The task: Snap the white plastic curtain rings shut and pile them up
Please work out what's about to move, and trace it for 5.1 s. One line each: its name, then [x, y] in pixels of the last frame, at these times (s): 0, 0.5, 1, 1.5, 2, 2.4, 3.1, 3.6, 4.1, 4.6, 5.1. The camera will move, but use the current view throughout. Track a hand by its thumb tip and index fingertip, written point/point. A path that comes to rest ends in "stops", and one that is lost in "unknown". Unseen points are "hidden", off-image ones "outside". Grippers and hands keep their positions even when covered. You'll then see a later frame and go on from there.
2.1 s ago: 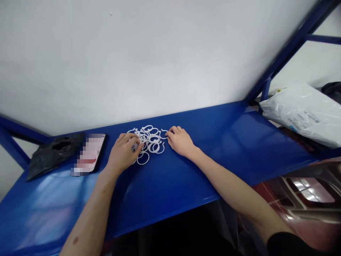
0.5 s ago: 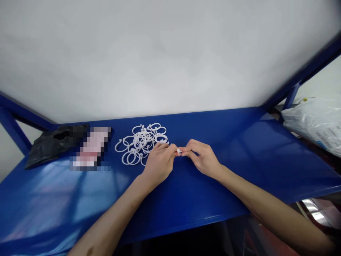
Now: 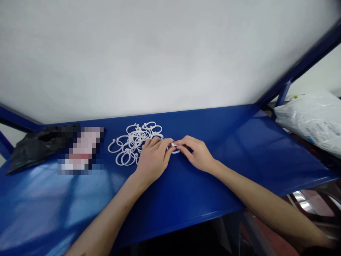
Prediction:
white plastic curtain ring: [175, 148] [200, 131] [203, 131] stops
white plastic curtain ring: hidden hidden [165, 138] [174, 141] [180, 139] [180, 141] [179, 145] [179, 147] [179, 145] [174, 150] [189, 135]
left hand: [173, 147]/[173, 143] [161, 145]/[160, 139] [169, 144]/[166, 147] [178, 154]/[176, 149] [167, 148]/[169, 140] [174, 147]/[173, 147] [171, 143]/[166, 145] [151, 134]/[153, 130] [172, 144]/[170, 141] [170, 146]/[173, 145] [158, 139]/[164, 133]
right hand: [179, 146]/[173, 145] [200, 125]/[200, 126] [174, 153]/[171, 149] [178, 143]/[179, 144] [184, 135]/[181, 136] [183, 139]/[179, 138] [182, 140]/[177, 140] [181, 140]/[176, 141] [182, 140]/[179, 139] [178, 150]/[178, 151] [190, 130]/[188, 130]

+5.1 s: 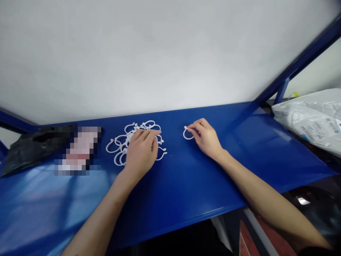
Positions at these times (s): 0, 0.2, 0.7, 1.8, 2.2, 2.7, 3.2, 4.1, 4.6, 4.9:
white plastic curtain ring: [189, 134] [197, 127] stops
white plastic curtain ring: hidden hidden [171, 144] [180, 139] [182, 139] [178, 149] [178, 149] [196, 126] stops
left hand: [157, 139]/[163, 132] [157, 142]/[160, 140] [166, 142]/[168, 142] [168, 143]/[170, 139] [160, 138]/[160, 132] [169, 143]/[172, 144] [173, 146]/[176, 146] [164, 152]/[173, 149] [167, 145]/[168, 145] [168, 144]/[169, 146]
right hand: [189, 129]/[187, 129] [200, 122]/[198, 120] [176, 149]/[172, 137] [181, 136]/[183, 138] [182, 134]/[183, 135] [179, 145]/[176, 143] [179, 146]/[176, 145] [197, 122]/[194, 119] [180, 142]/[176, 133] [176, 149]/[174, 142]

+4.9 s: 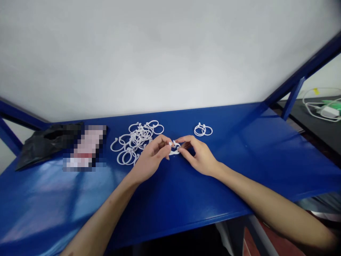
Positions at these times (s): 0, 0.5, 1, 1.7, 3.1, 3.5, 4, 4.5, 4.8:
white plastic curtain ring: [174, 147] [177, 148] [177, 151] [180, 148] [201, 116] [202, 120] stops
white plastic curtain ring: hidden hidden hidden [178, 158] [172, 145] [172, 146] [172, 154] [178, 146] [177, 150]
left hand: [171, 145]/[172, 147] [172, 145]/[175, 150] [173, 149]/[178, 157] [172, 148]/[177, 147] [167, 140]/[170, 138] [167, 141]/[171, 139] [173, 145]/[176, 150] [173, 145]/[175, 142] [171, 147]/[177, 151]
right hand: [179, 150]/[177, 143] [180, 149]/[176, 143] [182, 153]/[175, 151] [184, 144]/[179, 140] [196, 126]/[201, 113] [197, 125]/[200, 121] [181, 153]/[173, 147] [182, 145]/[178, 140] [182, 151]/[176, 151]

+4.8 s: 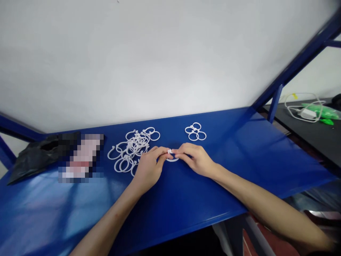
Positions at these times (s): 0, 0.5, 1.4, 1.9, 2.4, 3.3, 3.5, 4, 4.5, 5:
white plastic curtain ring: [172, 155] [175, 152] [201, 135] [201, 135] [201, 135] hidden hidden hidden hidden hidden
white plastic curtain ring: [155, 136] [155, 136] [174, 146] [174, 149] [173, 158] [198, 129] hidden hidden hidden hidden
white plastic curtain ring: hidden hidden hidden hidden hidden hidden hidden [155, 160] [172, 155] [173, 155]
left hand: [167, 153]/[173, 156] [174, 155]/[174, 147] [170, 156]/[176, 159] [168, 151]/[169, 148] [168, 155]/[171, 162] [154, 153]/[160, 148] [156, 151]/[158, 145] [155, 154]/[159, 150] [168, 152]/[169, 146] [168, 151]/[169, 152]
right hand: [177, 156]/[172, 155] [178, 152]/[174, 150] [179, 147]/[176, 141] [178, 151]/[176, 146] [177, 156]/[174, 158] [198, 127]/[201, 119] [194, 129]/[194, 122] [178, 152]/[176, 146] [176, 153]/[176, 150] [177, 154]/[173, 154]

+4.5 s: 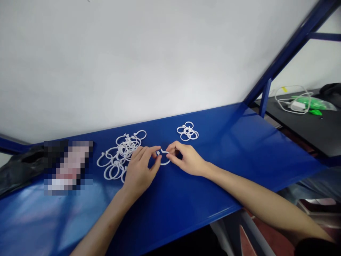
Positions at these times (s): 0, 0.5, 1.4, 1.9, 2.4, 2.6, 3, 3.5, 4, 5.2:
white plastic curtain ring: [164, 158] [165, 158] [193, 129] hidden hidden hidden hidden hidden hidden hidden
white plastic curtain ring: [141, 134] [141, 134] [143, 133] [166, 152] [169, 154] [167, 156] [168, 158] [168, 159] [165, 156] [167, 159]
left hand: [159, 155]/[161, 149] [159, 154]/[161, 155] [151, 138]/[147, 136] [162, 159]/[166, 163] [164, 160]/[167, 158] [159, 154]/[160, 151] [162, 156]/[163, 155] [163, 157]/[163, 158] [162, 153]/[161, 156] [162, 156]/[161, 159]
right hand: [168, 155]/[168, 153] [168, 157]/[165, 156] [196, 124]/[195, 124] [174, 145]/[173, 141] [169, 150]/[169, 148] [169, 154]/[167, 151] [169, 156]/[166, 155] [168, 156]/[165, 157] [169, 154]/[165, 150] [169, 155]/[165, 155]

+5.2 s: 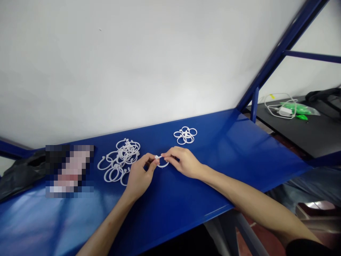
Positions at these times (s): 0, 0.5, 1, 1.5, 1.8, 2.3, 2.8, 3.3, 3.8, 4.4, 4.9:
white plastic curtain ring: [163, 161] [163, 161] [163, 162] [185, 130] [192, 131] stops
white plastic curtain ring: hidden hidden hidden hidden hidden [158, 154] [162, 152] [162, 163] stops
left hand: [158, 159]/[158, 162] [159, 159]/[158, 163] [160, 160]/[159, 163] [132, 152]/[129, 151] [132, 152]/[129, 153] [161, 161]/[160, 161] [155, 155]/[153, 151] [157, 162]/[159, 165] stops
right hand: [165, 158]/[162, 158] [165, 159]/[161, 159] [166, 158]/[162, 158] [188, 128]/[186, 126] [190, 129]/[190, 128] [163, 159]/[163, 156] [167, 154]/[163, 148] [165, 162]/[160, 163] [165, 163]/[160, 165] [166, 164]/[161, 164] [169, 162]/[162, 163]

